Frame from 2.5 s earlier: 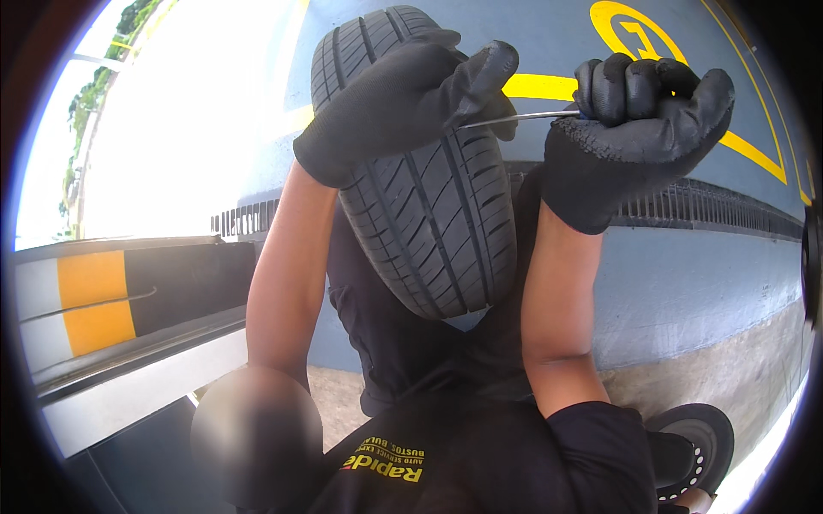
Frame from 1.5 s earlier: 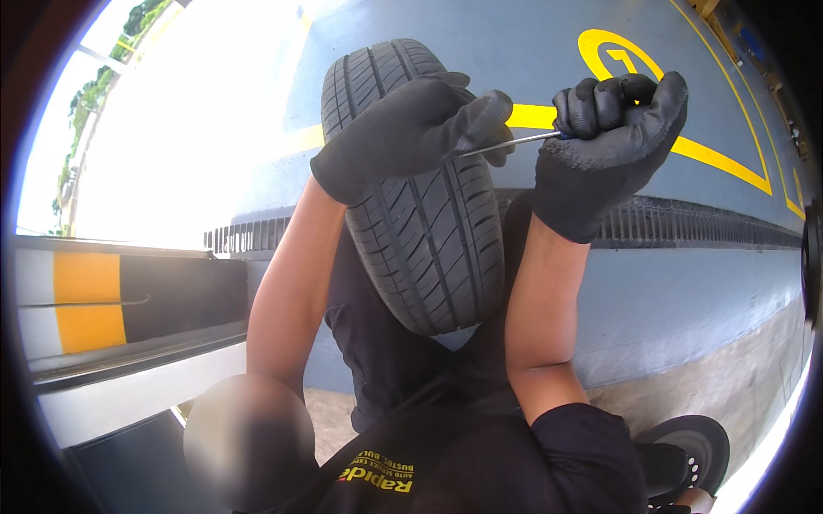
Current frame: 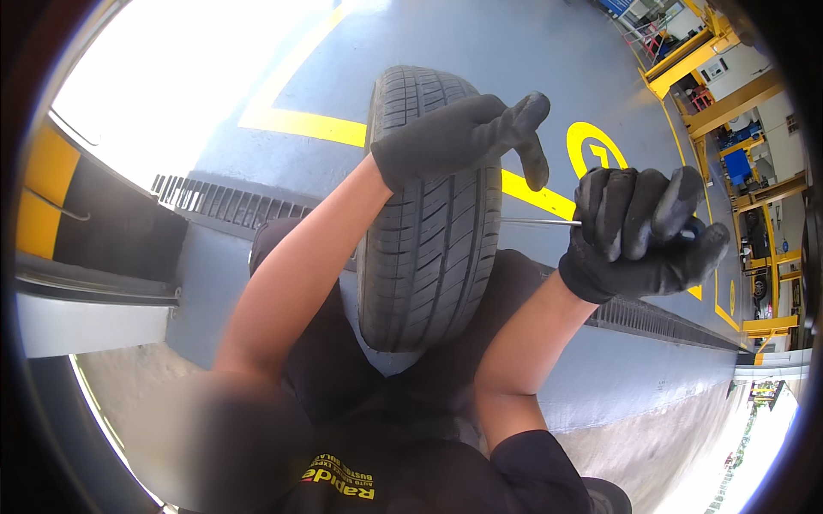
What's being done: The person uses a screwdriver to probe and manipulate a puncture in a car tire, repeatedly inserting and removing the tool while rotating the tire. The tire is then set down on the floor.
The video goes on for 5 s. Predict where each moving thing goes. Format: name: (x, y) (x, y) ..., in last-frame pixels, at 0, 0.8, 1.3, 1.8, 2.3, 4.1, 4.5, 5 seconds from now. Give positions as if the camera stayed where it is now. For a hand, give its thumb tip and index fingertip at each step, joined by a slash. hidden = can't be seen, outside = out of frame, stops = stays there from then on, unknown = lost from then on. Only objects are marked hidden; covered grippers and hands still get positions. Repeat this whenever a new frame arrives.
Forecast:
black car tire on steel rim: (431, 212) (415, 223) (405, 215) (406, 224) (421, 217) (425, 208) (419, 201) (415, 198)
screwdriver with black and blue handle: (585, 224) (528, 233) (511, 194) (508, 207) (532, 229) (516, 204) (516, 216) (512, 202)
left hand: (531, 140)/(526, 135) (451, 162)/(458, 180) (385, 146)/(423, 177) (371, 141)/(416, 184) (382, 114)/(425, 160) (403, 101)/(416, 149) (386, 89)/(400, 135) (380, 77)/(390, 114)
right hand: (719, 244)/(658, 227) (637, 178)/(594, 201) (573, 110)/(554, 130) (570, 137)/(554, 163) (629, 183)/(598, 214) (580, 137)/(562, 155) (591, 162)/(571, 194) (588, 150)/(569, 171)

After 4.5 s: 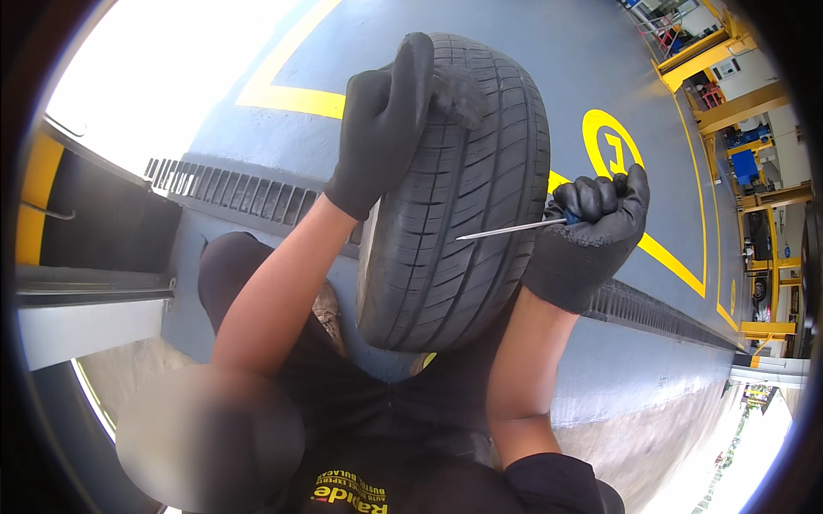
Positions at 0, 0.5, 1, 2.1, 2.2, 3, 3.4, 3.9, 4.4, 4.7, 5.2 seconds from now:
black car tire on steel rim: (453, 195) (445, 190) (453, 199) (440, 200) (440, 201) (433, 205) (440, 201) (448, 199) (470, 203) (491, 206) (509, 212)
screwdriver with black and blue handle: (563, 220) (559, 202) (586, 216) (582, 230) (576, 223) (566, 221) (570, 208) (555, 202) (605, 226) (628, 231) (634, 241)
left hand: (419, 54)/(430, 113) (410, 40)/(416, 87) (429, 59)/(452, 98) (433, 53)/(446, 105) (438, 51)/(447, 105) (434, 68)/(434, 114) (447, 73)/(452, 113) (465, 92)/(469, 95) (498, 98)/(515, 128) (495, 129)/(526, 124) (502, 172)/(512, 148)
right hand: (650, 167)/(627, 201) (648, 153)/(627, 175) (682, 171)/(661, 187) (704, 193)/(665, 217) (689, 178)/(654, 204) (714, 230)/(658, 252) (686, 192)/(647, 216) (678, 197)/(635, 206) (718, 219)/(680, 228) (725, 236)/(694, 242) (714, 246)/(687, 247)

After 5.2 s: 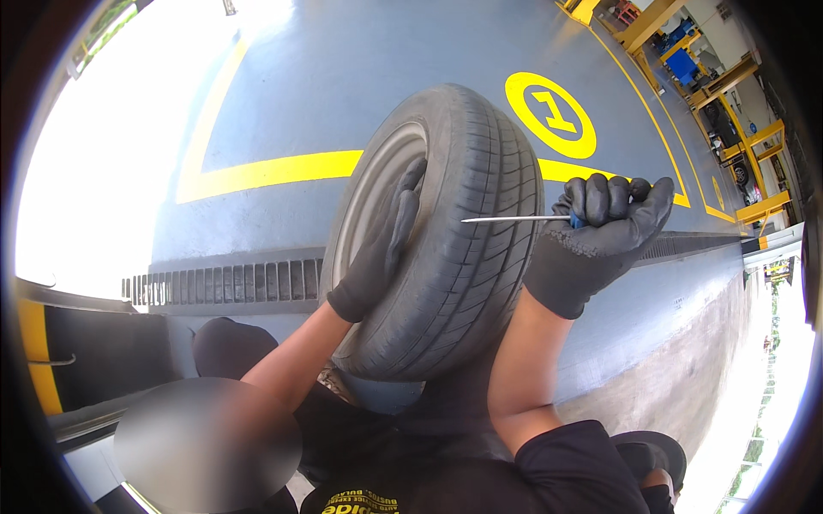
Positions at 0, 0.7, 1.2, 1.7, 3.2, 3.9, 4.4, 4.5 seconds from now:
black car tire on steel rim: (435, 234) (414, 239) (408, 243) (385, 243) (370, 239) (384, 236) (389, 234) (392, 235)
screwdriver with black and blue handle: (570, 218) (483, 218) (570, 217) (469, 180) (469, 262) (460, 254) (488, 262) (491, 249)
left hand: (409, 201)/(419, 167) (333, 207)/(384, 185) (365, 256)/(369, 229) (354, 232)/(360, 208) (291, 211)/(298, 179) (296, 216)/(317, 186) stops
right hand: (665, 187)/(633, 201) (612, 170)/(568, 191) (682, 198)/(644, 148) (454, 150)/(420, 159) (445, 238)/(459, 250) (434, 228)/(436, 243) (479, 222)/(473, 240) (495, 208)/(481, 235)

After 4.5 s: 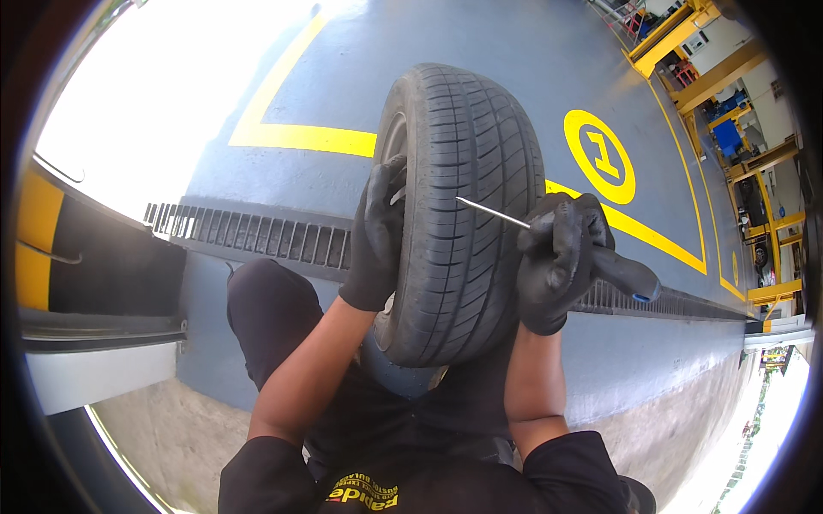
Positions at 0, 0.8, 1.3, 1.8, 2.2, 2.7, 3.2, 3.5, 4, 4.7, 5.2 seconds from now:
black car tire on steel rim: (459, 218) (454, 214) (458, 216) (463, 212) (487, 209) (490, 214) (468, 213) (471, 204) (482, 203) (474, 220) (488, 222)
screwdriver with black and blue handle: (556, 239) (579, 205) (581, 231) (611, 170) (620, 178) (590, 178) (569, 151) (546, 147) (571, 154) (548, 159) (578, 179)
left hand: (383, 178)/(403, 160) (355, 176)/(399, 168) (359, 176)/(403, 170) (375, 177)/(389, 155) (422, 135)/(446, 107) (500, 152)/(505, 168) (476, 139)/(489, 160) (485, 131)/(501, 163) (494, 131)/(506, 164) (485, 141)/(491, 179) (499, 156)/(491, 174)
right hand: (566, 208)/(549, 228) (603, 177)/(575, 196) (590, 193)/(574, 210) (587, 124)/(574, 128) (686, 133)/(635, 141) (622, 130)/(595, 148) (633, 108)/(582, 139) (605, 106)/(560, 131) (631, 114)/(587, 129) (607, 104)/(561, 129) (607, 144)/(625, 135)

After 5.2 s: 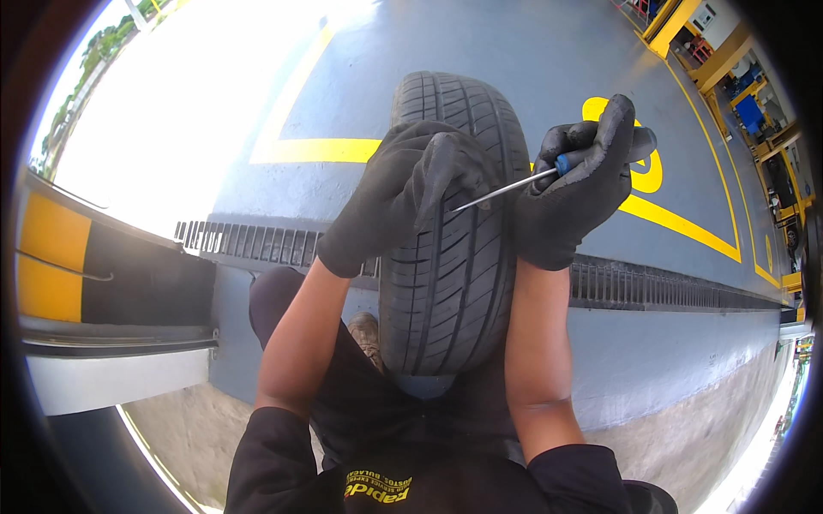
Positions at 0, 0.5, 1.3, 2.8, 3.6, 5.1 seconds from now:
black car tire on steel rim: (453, 225) (437, 226) (455, 230) (477, 229) (446, 226) (439, 218)
screwdriver with black and blue handle: (559, 168) (527, 149) (557, 173) (614, 199) (579, 201) (528, 165)
left hand: (446, 156)/(461, 174) (438, 144)/(460, 184) (453, 150)/(472, 188) (465, 160)/(493, 160) (471, 184)/(509, 160) (468, 136)/(472, 153)
right hand: (584, 125)/(610, 113) (542, 106)/(553, 79) (601, 124)/(618, 105) (679, 141)/(646, 189) (619, 142)/(613, 169) (544, 111)/(552, 101)

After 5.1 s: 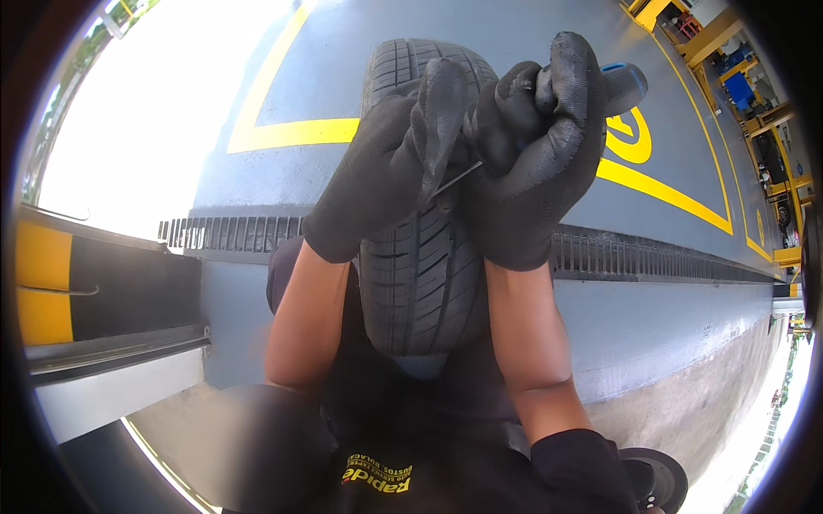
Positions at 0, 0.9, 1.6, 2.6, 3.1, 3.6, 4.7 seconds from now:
black car tire on steel rim: (424, 199) (423, 191) (400, 196) (411, 197) (452, 204) (440, 222) (381, 191)
screwdriver with black and blue handle: (521, 139) (550, 105) (529, 127) (517, 121) (621, 161) (546, 131) (456, 123)
left hand: (452, 109)/(457, 127) (401, 91)/(454, 96) (387, 85)/(453, 121) (413, 106)/(453, 104) (397, 99)/(445, 102) (352, 136)/(411, 134) (315, 116)/(313, 103)
right hand: (538, 79)/(546, 69) (615, 35)/(601, 79) (592, 51)/(565, 88) (634, 54)/(590, 97) (657, 116)/(641, 135) (530, 107)/(524, 136) (452, 121)/(453, 124)

